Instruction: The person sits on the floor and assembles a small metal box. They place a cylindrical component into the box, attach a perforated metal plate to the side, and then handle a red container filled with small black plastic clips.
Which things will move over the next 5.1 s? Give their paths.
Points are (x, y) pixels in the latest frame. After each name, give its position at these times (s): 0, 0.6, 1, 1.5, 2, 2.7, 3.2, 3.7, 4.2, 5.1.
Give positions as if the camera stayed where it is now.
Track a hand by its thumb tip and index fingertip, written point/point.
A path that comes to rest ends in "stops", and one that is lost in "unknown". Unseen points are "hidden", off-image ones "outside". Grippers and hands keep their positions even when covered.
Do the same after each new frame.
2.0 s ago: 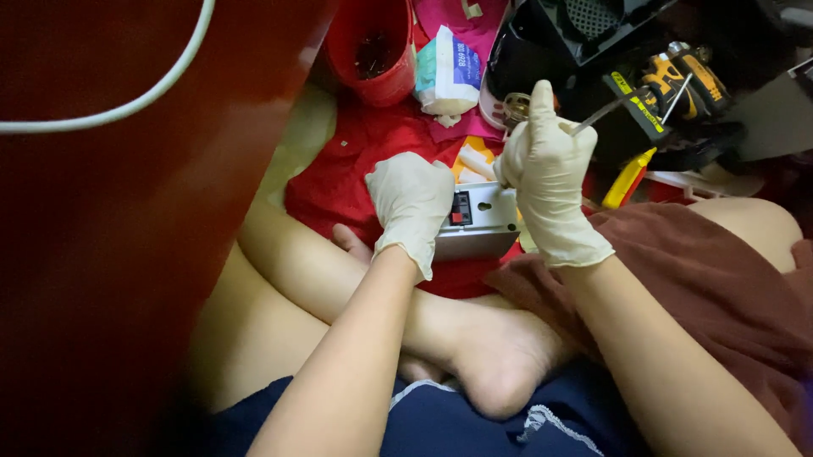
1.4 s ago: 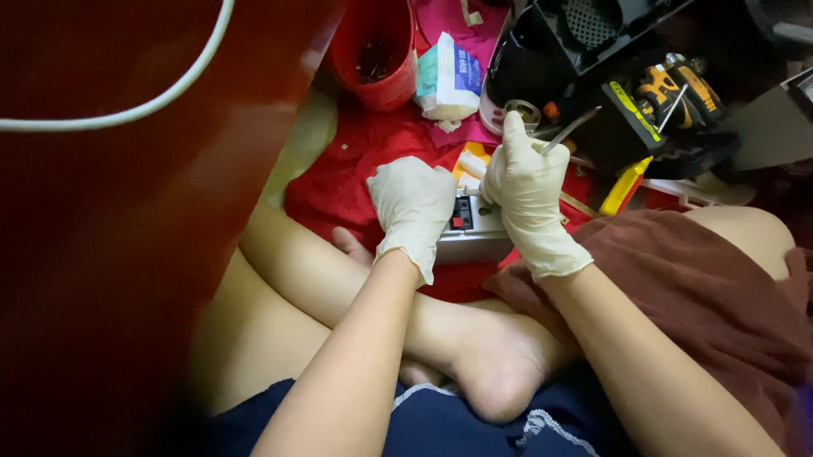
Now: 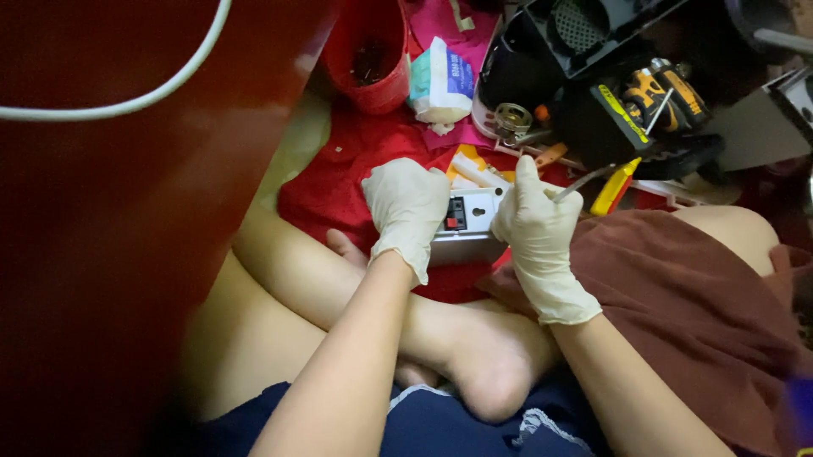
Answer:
red oval plastic tub: (367, 57) (367, 57) (367, 57) (367, 57) (367, 57) (367, 57) (366, 67) (478, 116) (603, 366) (590, 302)
pile of small black screws and clips: (368, 62) (368, 62) (368, 62) (368, 62) (368, 62) (368, 62) (373, 83) (484, 135) (599, 385) hidden
thin metal tool: (569, 189) (482, 145) (419, 113) (427, 120) (420, 160) (514, 191) (500, 216) hidden hidden hidden
crumpled beige rag: (498, 228) hidden hidden hidden hidden (541, 195) (522, 226) (557, 251) hidden hidden
left hand: (451, 175)/(422, 180) (428, 269)/(406, 184) (415, 271)/(400, 201) (415, 269)/(403, 201) (423, 252)/(412, 207) (356, 105)/(344, 124) (352, 93)/(333, 113) (427, 171)/(414, 178) (455, 345)/(454, 361) (618, 376)/(533, 201)
right hand: (524, 182)/(511, 164) (448, 153)/(448, 125) (373, 135)/(377, 149) (378, 131)/(386, 168) (378, 186)/(363, 160) (527, 210)/(541, 205) (510, 243)/(522, 220) (654, 180)/(657, 168) (693, 310)/(660, 310) (632, 285)/(594, 274)

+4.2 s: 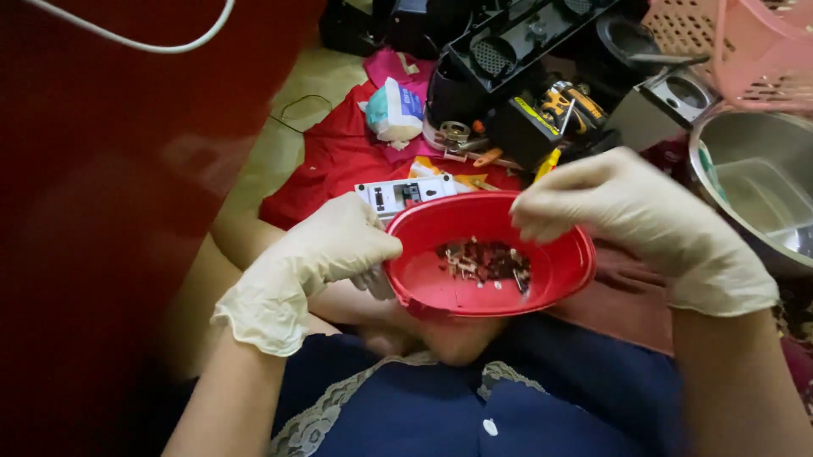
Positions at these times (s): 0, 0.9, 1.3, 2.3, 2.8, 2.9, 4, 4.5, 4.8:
red oval plastic tub: (489, 254) (484, 222) (474, 222) (477, 209) (475, 220) (473, 222) (472, 254) (501, 274) (529, 273)
pile of small black screws and clips: (485, 263) hidden hidden hidden hidden hidden (527, 224) (574, 216) (631, 199)
short black and red wire: hidden hidden hidden hidden hidden hidden hidden (565, 195) (639, 175)
left hand: (385, 253)/(388, 272) (499, 258)/(437, 159) (460, 259)/(441, 173) (502, 154)/(444, 160) (467, 150)/(449, 169) (464, 155)/(447, 175) (422, 262)/(427, 213) (436, 315)/(451, 230) (460, 319)/(473, 228)
right hand: (536, 202)/(524, 215) (523, 223)/(508, 234) (544, 186)/(541, 191) (502, 198)/(486, 205) (496, 227)/(483, 230) (498, 228)/(484, 230) (521, 190)/(505, 192) (568, 176)/(566, 184) (630, 155)/(623, 164)

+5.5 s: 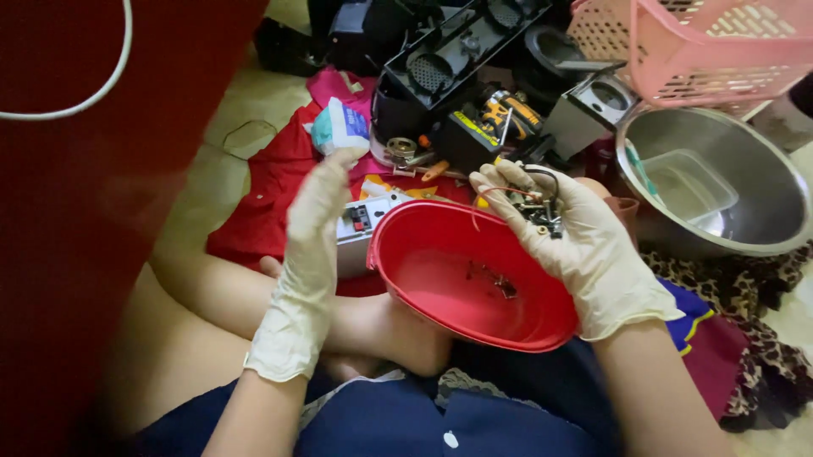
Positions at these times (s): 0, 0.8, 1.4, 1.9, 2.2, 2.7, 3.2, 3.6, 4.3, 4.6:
pile of small black screws and clips: (539, 211) (467, 260) (453, 250) (441, 243) stops
short black and red wire: (540, 178) (479, 255) (518, 269) (478, 333) stops
left hand: (332, 186)/(351, 161) (440, 211)/(456, 210) (424, 213)/(468, 190) (410, 210)/(451, 178) (412, 213)/(450, 178) (416, 214)/(451, 177) (416, 213)/(446, 176) (410, 213)/(440, 177) (414, 210)/(447, 179) (417, 204)/(450, 177)
right hand: (534, 173)/(510, 169) (524, 190)/(452, 211) (543, 201)/(526, 222) (491, 243)/(512, 267) (498, 251)/(513, 256) (469, 266)/(468, 248) (475, 247)/(472, 227) (496, 247)/(494, 233) (507, 240)/(504, 225) (509, 243)/(510, 225)

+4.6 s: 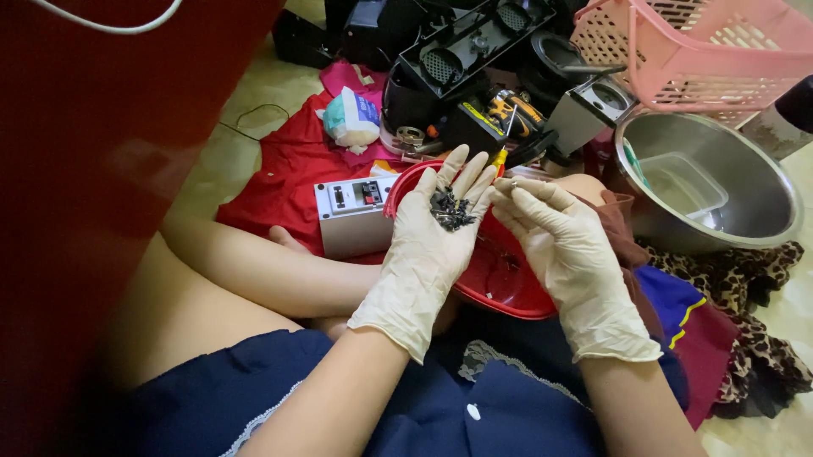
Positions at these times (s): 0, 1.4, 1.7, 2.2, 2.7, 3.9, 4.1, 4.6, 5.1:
left hand: (429, 170)/(460, 147) (418, 166)/(468, 148) (421, 169)/(473, 153) (417, 165)/(471, 149) (415, 169)/(469, 152) (412, 169)/(465, 153) (411, 168)/(465, 151) (406, 165)/(458, 148) (400, 167)/(458, 146)
right hand: (518, 195)/(518, 181) (447, 228)/(466, 190) (475, 188)/(484, 185) (508, 178)/(512, 193) (471, 203)/(484, 189) (493, 187)/(495, 194) (472, 202)/(480, 184) (467, 221)/(468, 198) (469, 220)/(471, 202)

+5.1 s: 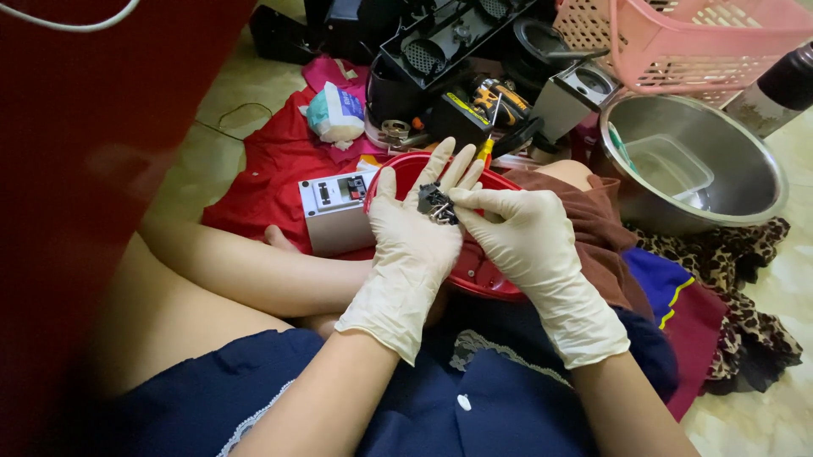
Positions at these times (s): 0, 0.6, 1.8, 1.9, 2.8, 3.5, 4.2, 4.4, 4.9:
pile of small black screws and clips: (437, 204) (441, 206) (414, 180) (423, 186) (428, 189) (426, 191) (428, 196) stops
left hand: (389, 164)/(448, 142) (387, 161)/(452, 140) (379, 144)/(419, 119) (386, 148)/(427, 125) (396, 150)/(436, 131) (398, 151)/(435, 134) (400, 157)/(438, 141) stops
right hand: (459, 217)/(461, 198) (461, 222)/(461, 205) (541, 181)/(541, 178) (547, 179)/(542, 176) (539, 177)/(542, 175) (532, 176)/(534, 174) (532, 227)/(524, 205) (560, 211)/(556, 201) (526, 251)/(524, 236)

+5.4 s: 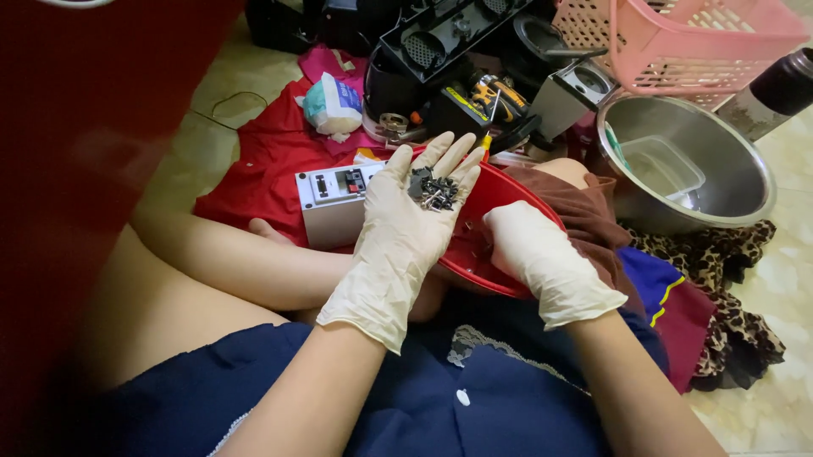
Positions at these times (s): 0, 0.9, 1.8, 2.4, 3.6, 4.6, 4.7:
left hand: (406, 145)/(446, 130) (404, 146)/(445, 130) (403, 146)/(443, 131) (400, 146)/(443, 132) (384, 144)/(444, 127) (390, 141)/(440, 132) (390, 141)/(440, 131)
right hand: (496, 246)/(492, 232) (503, 196)/(496, 188) (499, 193)/(485, 179) (493, 196)/(485, 200) (576, 156)/(557, 143) (474, 258)/(466, 251) (467, 267)/(459, 257)

